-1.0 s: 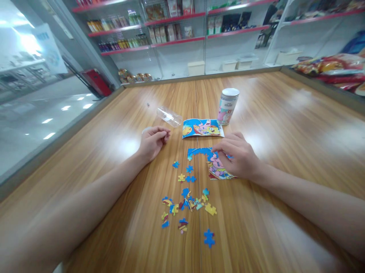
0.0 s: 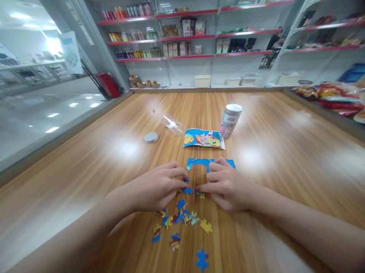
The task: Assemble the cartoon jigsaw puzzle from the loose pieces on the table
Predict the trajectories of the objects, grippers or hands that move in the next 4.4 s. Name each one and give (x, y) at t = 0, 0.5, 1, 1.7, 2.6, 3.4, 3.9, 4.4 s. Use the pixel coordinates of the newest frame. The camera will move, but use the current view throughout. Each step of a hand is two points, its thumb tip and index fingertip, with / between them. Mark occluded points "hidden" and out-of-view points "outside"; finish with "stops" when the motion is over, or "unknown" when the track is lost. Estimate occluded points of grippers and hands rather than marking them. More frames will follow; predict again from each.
turquoise and yellow puzzle piece: (201, 194) (201, 189) (196, 176) (194, 172) (194, 192) stops
left hand: (180, 189)/(190, 192) (176, 194)/(190, 199) (177, 173)/(193, 163) (180, 178)/(194, 170) (171, 173)/(178, 170) (176, 177)/(176, 176) (177, 181)/(173, 179) (181, 186)/(175, 182)
right hand: (211, 191)/(201, 193) (207, 192)/(204, 189) (199, 180)/(201, 176) (197, 178)/(201, 174) (200, 179)/(201, 179) (210, 171)/(209, 173) (212, 172)/(210, 174) (213, 175)/(210, 177)

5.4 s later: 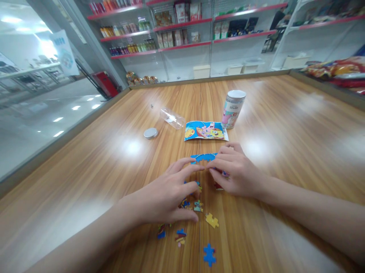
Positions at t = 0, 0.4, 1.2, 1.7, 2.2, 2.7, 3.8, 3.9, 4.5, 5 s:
turquoise and yellow puzzle piece: (199, 187) (199, 187) (199, 187) (199, 187) (199, 187) (197, 192) (199, 203) stops
pale green patterned puzzle piece: (197, 206) (197, 200) (192, 197) (192, 197) (192, 197) (192, 197) (193, 179) (194, 179) (195, 170) (195, 171)
left hand: (199, 220)/(196, 198) (195, 204)/(193, 200) (178, 193)/(144, 115) (181, 180)/(175, 182) (193, 200)/(182, 190) (180, 178)/(178, 180) (190, 181)/(191, 177) (191, 181)/(192, 178) (192, 174)/(192, 170) (191, 174)/(191, 171)
right hand: (214, 169)/(211, 173) (213, 167)/(207, 169) (213, 161)/(226, 125) (218, 171)/(205, 167) (213, 197)/(208, 196) (211, 202)/(204, 198) (204, 183)/(203, 183) (205, 182)/(203, 182) (208, 177)/(202, 173) (208, 177)/(201, 170)

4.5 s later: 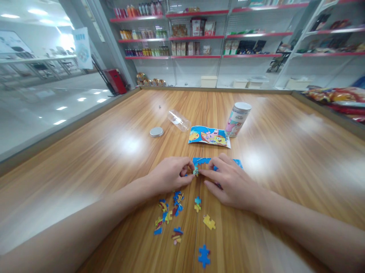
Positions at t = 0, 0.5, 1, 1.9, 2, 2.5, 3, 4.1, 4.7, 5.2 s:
left hand: (192, 176)/(192, 172) (191, 176)/(192, 173) (193, 177)/(197, 176) (191, 179)/(195, 177) (190, 179)/(193, 179) (189, 177)/(193, 177) (189, 176)/(192, 176) (176, 169)/(176, 171) (171, 176)/(165, 174) (171, 190)/(168, 184)
right hand: (208, 180)/(202, 176) (208, 180)/(201, 173) (212, 176)/(216, 143) (217, 171)/(210, 173) stops

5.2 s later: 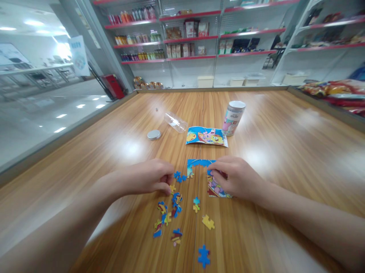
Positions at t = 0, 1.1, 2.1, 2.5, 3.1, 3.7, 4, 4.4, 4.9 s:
turquoise and yellow puzzle piece: (196, 205) (196, 205) (196, 205) (196, 205) (196, 205) (196, 205) (196, 205) (178, 206) (181, 201)
left hand: (170, 191)/(167, 186) (174, 191)/(174, 191) (168, 212)/(163, 205) (163, 219)/(164, 214) (191, 209)/(189, 210) (170, 209)/(164, 203) (168, 205)/(165, 200) (176, 208)/(172, 204) (176, 181)/(175, 181)

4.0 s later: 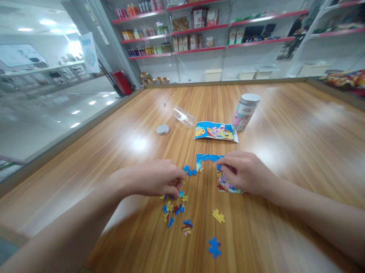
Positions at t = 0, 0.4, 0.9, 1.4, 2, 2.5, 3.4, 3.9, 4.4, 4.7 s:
turquoise and yellow puzzle piece: (184, 196) (187, 199) (191, 194) stops
left hand: (178, 197)/(175, 193) (186, 201)/(181, 196) (185, 175)/(184, 175) (181, 184)/(180, 182) (185, 178)/(188, 182) (160, 194)/(157, 187) (195, 176)/(203, 167) (197, 178)/(202, 168) (199, 174)/(202, 168) (199, 174)/(203, 167)
right hand: (224, 166)/(218, 167) (225, 167)/(219, 168) (224, 166)/(218, 167) (224, 167)/(218, 168) (224, 167)/(217, 168) (224, 167)/(217, 168) (221, 169)/(210, 158) (223, 171)/(209, 157) (241, 164)/(239, 173) (240, 163)/(242, 170)

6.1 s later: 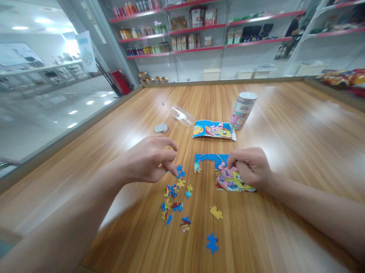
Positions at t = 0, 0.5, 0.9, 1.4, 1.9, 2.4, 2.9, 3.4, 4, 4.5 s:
blue, red and yellow striped puzzle piece: (185, 224) (185, 224) (185, 224) (194, 229) (204, 187) (205, 183) (208, 176) (215, 175) (215, 177) (215, 179)
right hand: (238, 162)/(232, 172) (238, 162)/(232, 172) (238, 162)/(232, 172) (238, 163)/(231, 172) (238, 164)/(231, 173) (237, 166)/(230, 174) (233, 166)/(227, 174) (231, 167)/(224, 173) (228, 167)/(220, 173) (237, 164)/(230, 173)

